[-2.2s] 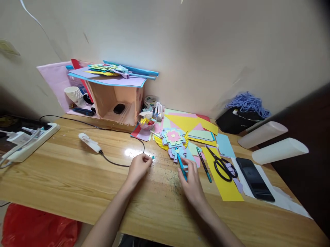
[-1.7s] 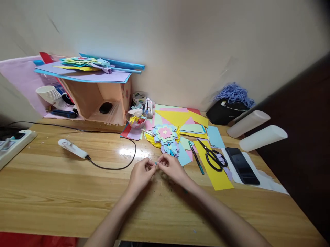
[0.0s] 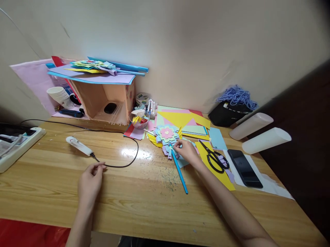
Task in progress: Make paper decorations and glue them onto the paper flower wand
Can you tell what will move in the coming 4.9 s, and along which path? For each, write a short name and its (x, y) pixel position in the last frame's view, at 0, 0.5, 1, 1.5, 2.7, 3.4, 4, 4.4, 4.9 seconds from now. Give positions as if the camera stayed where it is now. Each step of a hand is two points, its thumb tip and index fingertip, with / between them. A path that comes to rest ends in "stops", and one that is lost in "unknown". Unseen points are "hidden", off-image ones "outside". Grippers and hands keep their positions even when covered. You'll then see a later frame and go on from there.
tiny green paper decoration: (173, 146) (167, 133) (171, 129) (175, 137) hidden hidden hidden hidden hidden
white hot glue gun: (79, 145) (79, 145) (79, 145) (79, 142) (194, 139) (189, 137) (183, 138) (182, 137) (180, 136)
left hand: (102, 166)/(104, 163) (98, 165)/(97, 163) (96, 152)/(94, 159) (88, 150)/(84, 153) (166, 132)/(165, 135) (166, 132)/(166, 136) (158, 129)/(158, 131) (157, 128)/(157, 130) (156, 127)/(156, 129)
right hand: (176, 147)/(176, 149) (169, 134)/(169, 136) (173, 129)/(172, 132) (176, 139)/(174, 140) (187, 141)/(179, 150) (183, 139)/(181, 152) (179, 140)/(179, 151) (178, 139)/(179, 151) (176, 140)/(179, 148)

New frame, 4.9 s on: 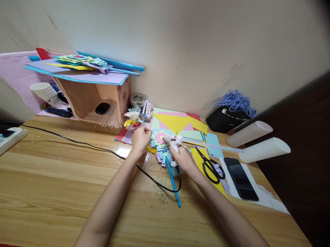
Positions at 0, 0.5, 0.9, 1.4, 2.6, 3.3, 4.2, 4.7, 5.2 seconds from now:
tiny green paper decoration: hidden hidden hidden hidden hidden hidden (166, 144) (163, 137) (162, 138)
white hot glue gun: (175, 145) (171, 139) (111, 141) (53, 156) (58, 152) stops
left hand: (150, 132)/(150, 134) (145, 128)/(145, 132) (68, 170)/(80, 172) (67, 179)/(71, 177) (161, 147)/(163, 148) (162, 150)/(164, 151) (165, 147)/(164, 149) (159, 148)/(161, 148) (158, 148)/(161, 148)
right hand: (170, 147)/(173, 157) (168, 145)/(171, 151) (103, 147)/(106, 160) (46, 165)/(51, 160) (179, 139)/(177, 141) (175, 139)/(176, 140) (170, 146)/(168, 146) (165, 137)/(163, 136) (165, 138)/(163, 137)

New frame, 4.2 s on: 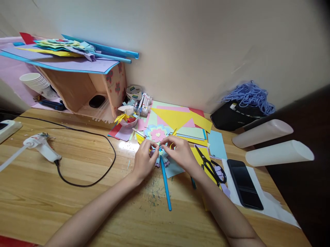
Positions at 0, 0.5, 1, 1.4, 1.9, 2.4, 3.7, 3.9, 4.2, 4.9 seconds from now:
tiny green paper decoration: (159, 143) (159, 135) stops
left hand: (158, 147)/(157, 149) (152, 146)/(155, 146) stops
right hand: (164, 146)/(161, 146) (160, 134)/(159, 134) (161, 135)/(159, 135) (161, 135)/(159, 134) (162, 135)/(160, 136) (162, 133)/(159, 133) (162, 136)/(158, 133) stops

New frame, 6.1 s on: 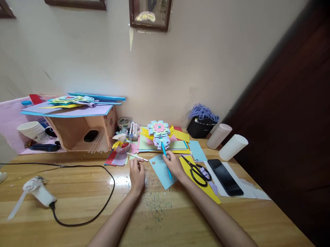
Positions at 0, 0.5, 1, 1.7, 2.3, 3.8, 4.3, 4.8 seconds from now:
light blue paper with small green drawing: (163, 171) (163, 171) (163, 173) (187, 160) (182, 150) (168, 151) (173, 154) (176, 154)
black scissors: (197, 172) (197, 172) (197, 172) (195, 170) (200, 168) (181, 183) stops
left hand: (140, 164)/(143, 163) (151, 165)/(152, 160) (149, 167)/(147, 168) (170, 163)/(175, 165) (169, 161)/(177, 154) (172, 156)/(168, 163) (178, 162)/(175, 164) (176, 161)/(174, 165)
right hand: (164, 156)/(166, 160) (169, 154)/(169, 156) (186, 174)/(185, 172) (197, 173)/(198, 169) (194, 165)/(190, 171) (187, 184)/(171, 190) (188, 180)/(174, 188) (184, 183)/(178, 190)

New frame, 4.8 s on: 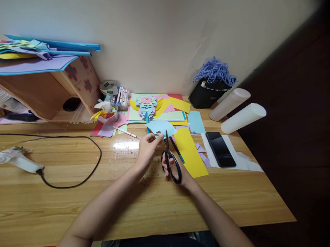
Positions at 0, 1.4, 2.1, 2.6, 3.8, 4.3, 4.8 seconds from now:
light blue paper with small green drawing: (161, 128) (166, 134) (166, 136) (168, 134) (165, 133) (164, 123) (167, 127)
left hand: (164, 135)/(162, 139) (162, 133)/(161, 134) (162, 133)/(160, 134) (165, 135)/(161, 136) (162, 135)/(161, 132) (161, 135)/(161, 127) (160, 136)/(160, 127)
right hand: (170, 159)/(164, 163) (170, 164)/(164, 164) (170, 164)/(163, 165) (174, 164)/(164, 164) (176, 158)/(163, 166) stops

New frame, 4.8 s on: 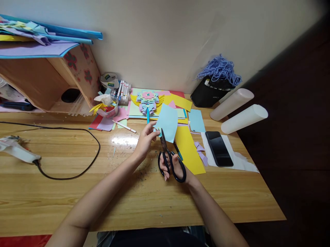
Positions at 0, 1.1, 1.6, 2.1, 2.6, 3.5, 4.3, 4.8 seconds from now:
light blue paper with small green drawing: (168, 123) (167, 131) (167, 135) (166, 135) (166, 133) (166, 121) (167, 125) (160, 121)
left hand: (161, 132)/(161, 123) (161, 129)/(161, 124) (161, 128)/(159, 124) (161, 128)/(155, 126) (163, 130)/(157, 127) (166, 133)/(166, 129) (167, 133)/(165, 128) (164, 133)/(162, 129)

